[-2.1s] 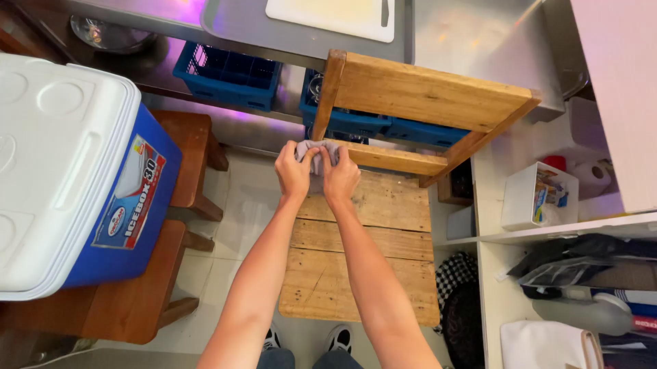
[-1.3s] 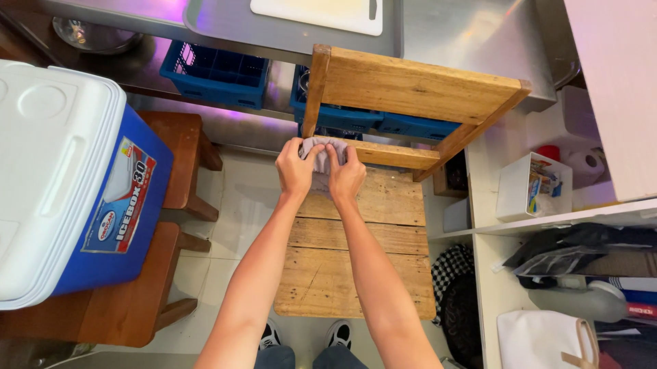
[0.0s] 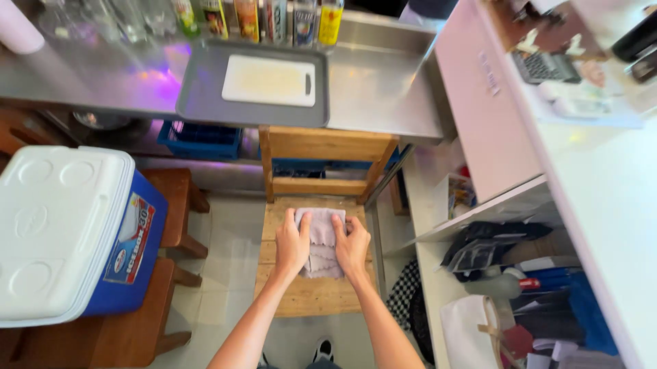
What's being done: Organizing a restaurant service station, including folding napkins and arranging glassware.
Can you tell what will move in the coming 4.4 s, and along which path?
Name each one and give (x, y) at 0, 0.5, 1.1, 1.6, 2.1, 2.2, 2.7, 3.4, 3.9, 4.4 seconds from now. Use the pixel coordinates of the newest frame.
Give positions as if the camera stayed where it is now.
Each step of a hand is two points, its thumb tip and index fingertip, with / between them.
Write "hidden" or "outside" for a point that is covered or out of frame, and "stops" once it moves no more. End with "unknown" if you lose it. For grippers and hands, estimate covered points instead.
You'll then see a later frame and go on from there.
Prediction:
folded grey cloth: (321, 242) (349, 270) (418, 293) outside outside outside outside outside outside hidden
left hand: (308, 213)/(302, 214) (334, 231)/(324, 232) (420, 253)/(405, 246) outside unknown
right hand: (335, 216)/(338, 221) (368, 239)/(367, 247) (451, 270)/(446, 273) outside unknown

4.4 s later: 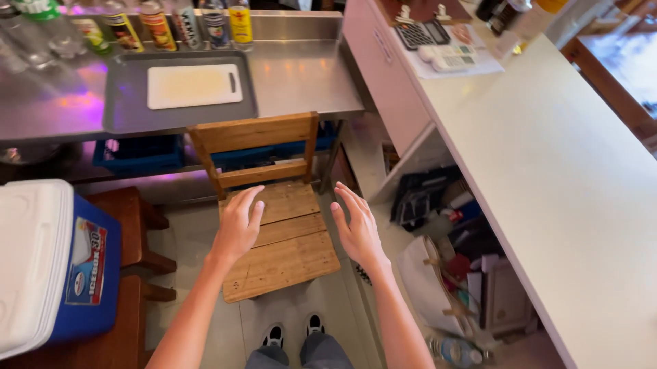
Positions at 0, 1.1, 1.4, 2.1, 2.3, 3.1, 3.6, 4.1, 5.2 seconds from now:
light wooden chair: (272, 207) (289, 187) (290, 192) (283, 199) (272, 204) (245, 217) (243, 217) (235, 190) (265, 205)
left hand: (261, 202)/(261, 187) (242, 209)/(237, 215) (247, 207)/(245, 216) (240, 225)/(244, 232) (236, 242)/(241, 250) (239, 267)/(246, 272) (241, 266)/(243, 275) (232, 199)/(223, 193) (227, 132)/(215, 130)
right hand: (334, 205)/(338, 188) (337, 188)/(339, 189) (338, 190)/(340, 197) (332, 190)/(334, 197) (319, 185)/(322, 192) (281, 180)/(285, 184) (274, 189)/(277, 177) (267, 205)/(268, 189) (344, 231)/(352, 223)

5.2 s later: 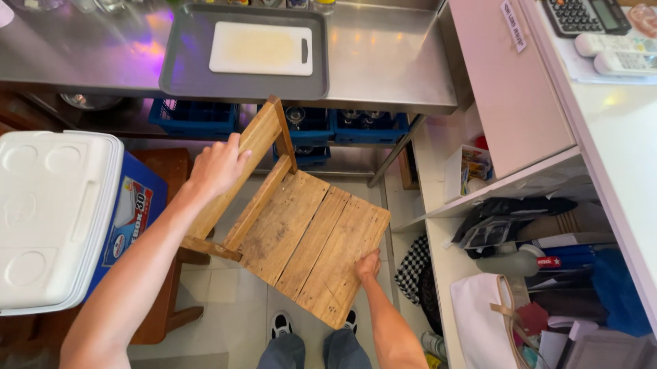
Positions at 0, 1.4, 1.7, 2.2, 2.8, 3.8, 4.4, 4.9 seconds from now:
light wooden chair: (282, 223) (304, 217) (307, 212) (319, 224) stops
left hand: (249, 151)/(236, 144) (264, 157)/(249, 158) (268, 163)/(248, 161) (310, 243)/(300, 211) outside (38, 315)/(30, 278) (70, 174)/(79, 155) (160, 140)/(162, 134)
right hand: (364, 256)/(374, 249) (386, 204)/(390, 193) (377, 205)/(378, 183) (330, 241)/(334, 210) outside/(258, 367) (72, 319)/(68, 278) (101, 189)/(107, 168) (183, 139)/(185, 130)

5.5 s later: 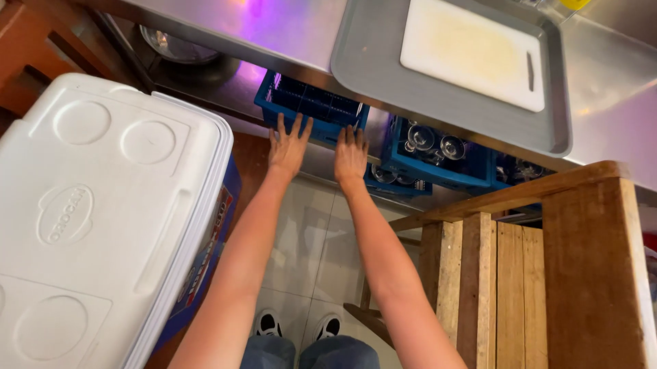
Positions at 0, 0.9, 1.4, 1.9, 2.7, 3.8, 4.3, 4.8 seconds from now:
blue plastic crate: (312, 108) (318, 123) (316, 118) (317, 118) (289, 135) stops
left hand: (294, 152)/(309, 118) (295, 165)/(315, 141) (296, 163)/(316, 134) (297, 160)/(317, 132) (307, 186)/(321, 152) unknown
right hand: (342, 145)/(344, 126) (354, 154)/(353, 143) (355, 149)/(353, 141) (354, 145)/(352, 143) (323, 175)/(334, 150) unknown

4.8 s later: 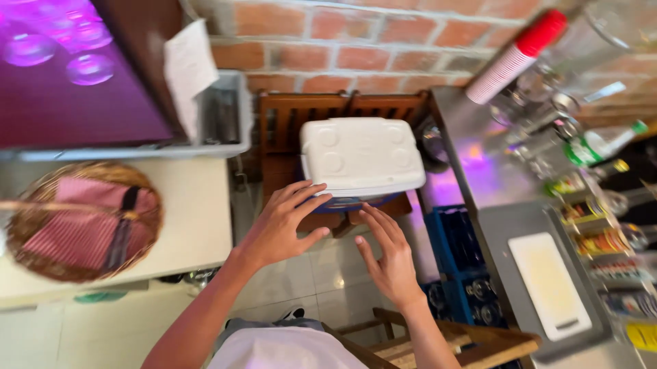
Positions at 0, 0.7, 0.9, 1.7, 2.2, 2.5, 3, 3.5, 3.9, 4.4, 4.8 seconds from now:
wicker basket with checked napkin and cutlery: (84, 220) (84, 220) (84, 220) (84, 220) (71, 213) (71, 222) (145, 239) (249, 290) (321, 340) (377, 303) (401, 226)
left hand: (325, 233)/(329, 196) (35, 311)/(17, 266) outside outside outside outside (35, 213)/(46, 220) (199, 297)/(202, 293) outside/(297, 354) (422, 291)/(387, 284) (455, 180)/(420, 186)
right hand: (356, 238)/(362, 211) (105, 280)/(101, 248) (31, 287)/(20, 253) outside outside outside/(5, 208) (77, 223)/(93, 250) (238, 325)/(239, 347) outside (457, 334)/(432, 361) (487, 216)/(462, 248)

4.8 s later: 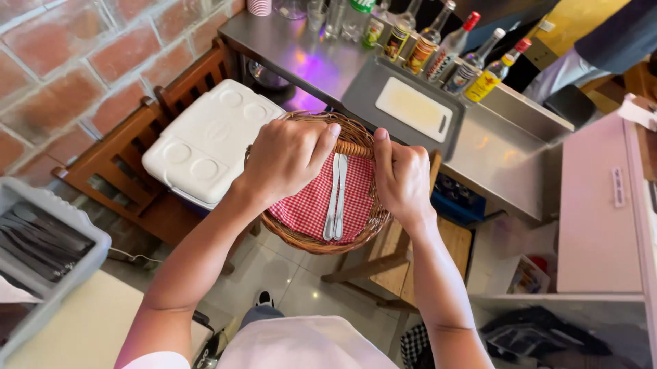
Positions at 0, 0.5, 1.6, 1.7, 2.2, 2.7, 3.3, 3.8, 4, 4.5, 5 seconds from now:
wicker basket with checked napkin and cutlery: (323, 184) (269, 124) (195, 116) (196, 117) (200, 118) (203, 114) (185, 137) (185, 137) (185, 137) (185, 137) hidden
left hand: (335, 126)/(312, 150) (260, 50)/(255, 78) (162, 62)/(171, 85) (165, 67)/(174, 92) (171, 79)/(180, 100) (172, 79)/(180, 97) (118, 126)/(118, 130) (83, 329)/(81, 328) outside outside outside
right hand: (379, 132)/(382, 169) (300, 50)/(312, 83) (188, 61)/(207, 77) (190, 64)/(207, 79) (190, 72)/(209, 86) (187, 68)/(196, 76) (121, 124)/(114, 117) (78, 296)/(71, 289) outside outside outside

